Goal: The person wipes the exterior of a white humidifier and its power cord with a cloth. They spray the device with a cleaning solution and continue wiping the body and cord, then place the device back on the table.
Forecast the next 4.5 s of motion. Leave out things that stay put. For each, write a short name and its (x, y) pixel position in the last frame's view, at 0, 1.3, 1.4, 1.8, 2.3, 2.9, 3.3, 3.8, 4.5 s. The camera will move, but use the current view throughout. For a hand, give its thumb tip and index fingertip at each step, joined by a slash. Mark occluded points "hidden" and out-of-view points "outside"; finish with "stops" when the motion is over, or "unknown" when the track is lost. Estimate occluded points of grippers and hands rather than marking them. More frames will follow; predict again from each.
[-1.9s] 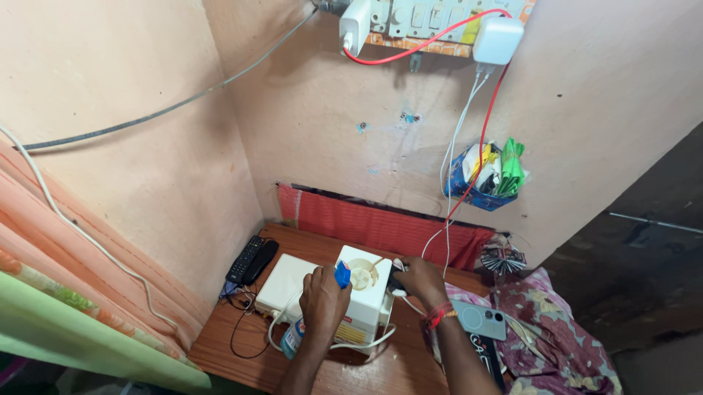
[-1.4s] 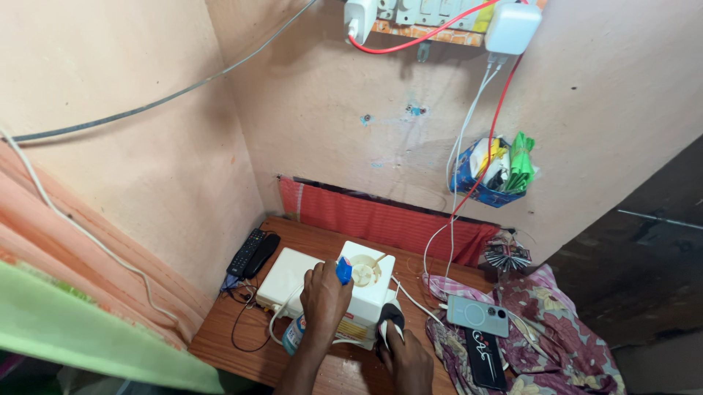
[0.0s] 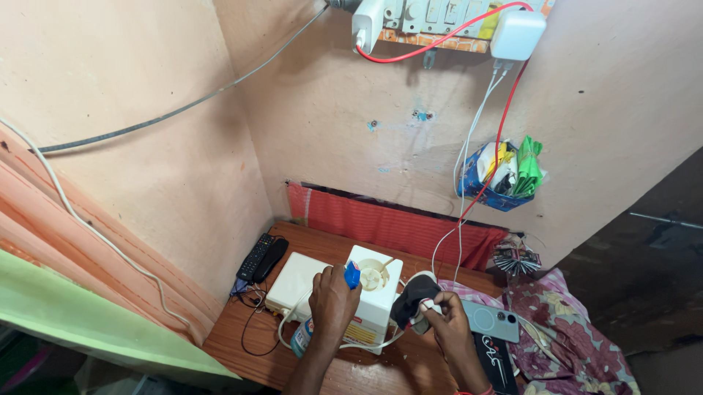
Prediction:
black and white cloth: (414, 300) (412, 303) (414, 298) (413, 303) (416, 277) (418, 276) (414, 286) stops
right hand: (426, 306)/(433, 301) (405, 293)/(414, 281) (411, 290)/(419, 271) (405, 289)/(414, 281) (406, 273)/(412, 268) (408, 270)/(408, 272) (396, 274)/(402, 281) (400, 268)/(411, 275) (401, 270)/(411, 277)

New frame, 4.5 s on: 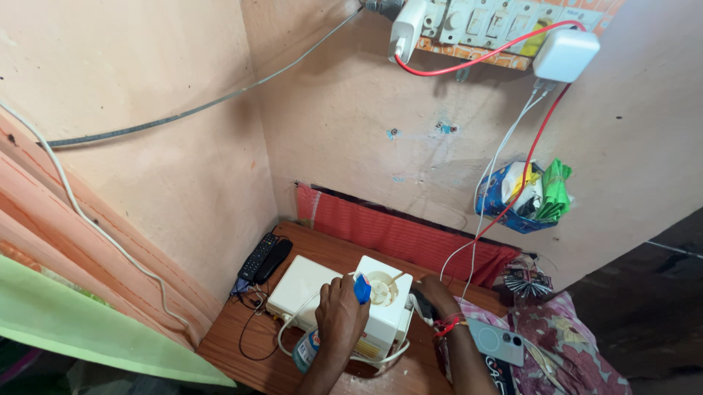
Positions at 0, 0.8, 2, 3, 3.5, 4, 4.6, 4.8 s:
white humidifier with power cord: (373, 309) (373, 309) (373, 309) (369, 317) (387, 322) (385, 304) (395, 293) (391, 290)
spray bottle with blue nozzle: (332, 323) (333, 326) (333, 320) (341, 351) (351, 352) (343, 304) (338, 301) (331, 297)
black and white cloth: (422, 305) (405, 335) (431, 382) (401, 376) (422, 381) (407, 365) (414, 351) (415, 350)
left hand: (366, 301)/(351, 282) (368, 307)/(353, 279) (366, 296)/(353, 294) (373, 334)/(354, 317) (380, 332)/(360, 327) (390, 295)/(357, 279) (380, 273)/(354, 256) (374, 271)/(349, 259)
right hand: (408, 284)/(418, 293) (409, 311)/(418, 302) (434, 375)/(437, 360) (401, 350)/(400, 340) (425, 349)/(427, 342) (405, 329)/(411, 327) (402, 312)/(417, 316) (409, 315)/(413, 305)

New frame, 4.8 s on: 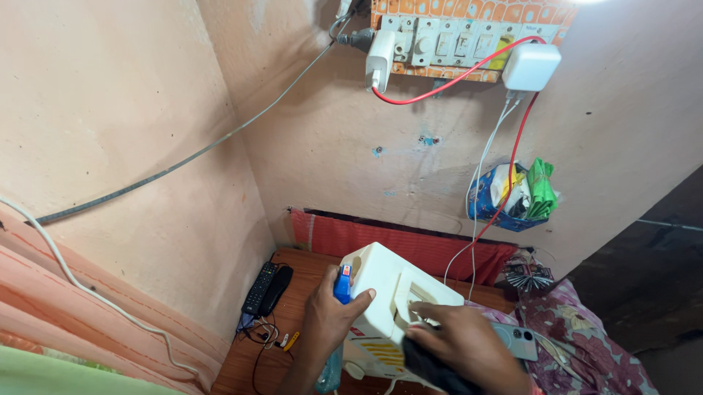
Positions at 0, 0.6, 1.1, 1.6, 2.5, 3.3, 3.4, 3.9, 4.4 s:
white humidifier with power cord: (393, 311) (384, 307) (388, 308) (393, 311) (381, 311) (358, 295) (354, 294) (357, 291) (355, 287)
spray bottle with blue nozzle: (336, 324) (324, 317) (326, 320) (330, 318) (306, 299) (289, 275) (288, 272) stops
black and white cloth: (425, 363) (422, 327) (408, 357) (414, 358) (451, 345) (424, 323) (426, 327) (409, 280) (421, 293)
left hand: (374, 291)/(347, 282) (359, 286)/(338, 278) (365, 288)/(344, 280) (367, 289)/(345, 278) (343, 274)/(327, 268) (328, 253)/(312, 246) (325, 250)/(311, 243) (325, 246)/(312, 241) (321, 244)/(307, 240)
right hand: (414, 330)/(417, 318) (424, 341)/(425, 305) (399, 377)/(397, 350) (402, 387)/(406, 358) (452, 341)/(452, 314) (427, 319)/(423, 288) (431, 324)/(420, 292) (411, 274)/(412, 253) (412, 293)/(414, 264)

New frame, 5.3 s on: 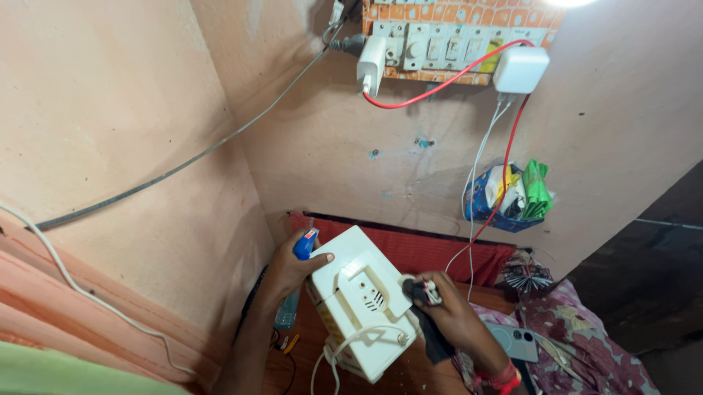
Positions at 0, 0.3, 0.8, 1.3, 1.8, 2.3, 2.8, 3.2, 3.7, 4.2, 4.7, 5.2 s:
white humidifier with power cord: (360, 302) (361, 303) (371, 310) (371, 314) (372, 319) (372, 314) (367, 308) (371, 313) (374, 320) (374, 317) (370, 312) (369, 314)
spray bottle with blue nozzle: (294, 276) (294, 275) (301, 279) (303, 279) (304, 282) (304, 277) (305, 268) (309, 270) (312, 272) (313, 269) stops
black and white cloth: (425, 311) (406, 281) (395, 265) (422, 308) (414, 311) (404, 285) (420, 316) (412, 303) (402, 284) (409, 292) (424, 330) (421, 330)
left hand: (332, 257)/(318, 251) (333, 256)/(319, 249) (342, 265)/(327, 253) (343, 265)/(329, 256) (350, 272)/(334, 263) (347, 263)/(335, 252) (345, 258)/(334, 247) (349, 259)/(340, 248) (354, 265)/(342, 255) (354, 262)/(342, 251) (351, 257)/(341, 248) (351, 257)/(342, 249)
right hand: (417, 304)/(415, 284) (400, 279)/(396, 261) (385, 262)/(383, 245) (415, 303)/(410, 282) (407, 307)/(406, 286) (394, 275)/(393, 261) (412, 312)/(411, 290) (407, 296)/(408, 279) (397, 275)/(400, 259) (401, 281)/(403, 264) (415, 320)/(417, 299) (415, 321)/(417, 301)

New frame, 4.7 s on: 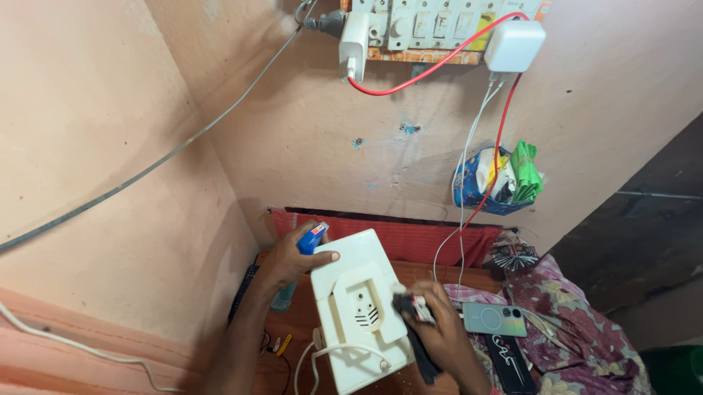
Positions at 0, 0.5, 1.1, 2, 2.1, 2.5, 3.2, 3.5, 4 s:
black and white cloth: (415, 324) (412, 324) (400, 310) (387, 270) (379, 270) (375, 265) (383, 265) (362, 273) (350, 276)
right hand: (406, 314)/(407, 293) (406, 315)/(407, 295) (395, 300)/(397, 281) (387, 277)/(365, 258) (388, 272)/(360, 266) (379, 269)/(356, 266) (383, 265)/(357, 265) (376, 275)/(346, 275) (363, 282)/(336, 283)

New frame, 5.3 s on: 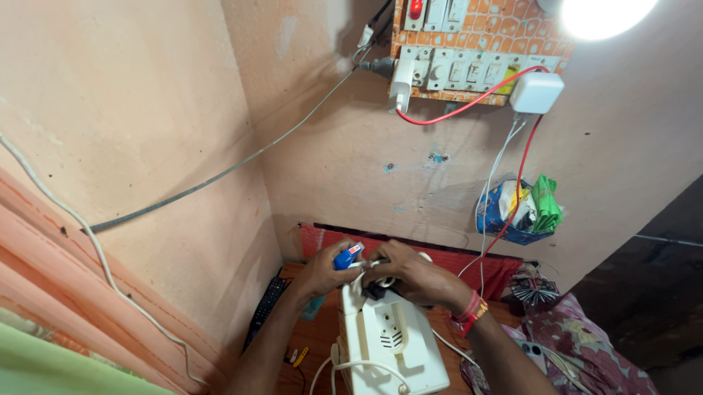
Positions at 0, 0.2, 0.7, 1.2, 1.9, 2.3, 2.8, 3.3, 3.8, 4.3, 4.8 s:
white humidifier with power cord: (388, 328) (386, 328) (385, 329) (382, 328) (380, 320) (380, 320) (379, 318) (424, 367) (422, 373) (407, 348) (400, 336)
spray bottle with blue nozzle: (327, 281) (327, 281) (329, 279) (326, 278) (321, 279) (322, 281) (317, 287) (384, 361) outside outside (397, 382)
black and white cloth: (380, 284) (413, 297) (432, 342) (438, 351) (436, 357) (432, 359) (442, 362) outside outside outside (449, 384)
left hand: (362, 271)/(358, 255) (366, 270)/(359, 258) (367, 272)/(359, 263) (364, 266)/(356, 257) (359, 262)/(346, 256) (359, 261)/(345, 258) (352, 264)/(339, 261) (426, 360)/(416, 329) outside (448, 393)/(447, 373) (430, 379)/(437, 361)
right hand: (396, 286)/(366, 281) (420, 292)/(400, 273) (442, 337)/(427, 315) (445, 343)/(434, 318) (445, 343)/(443, 321) (445, 350)/(448, 324) (458, 356)/(461, 331) outside/(500, 390) outside/(479, 388) (461, 372)/(453, 367) (456, 359)/(452, 362)

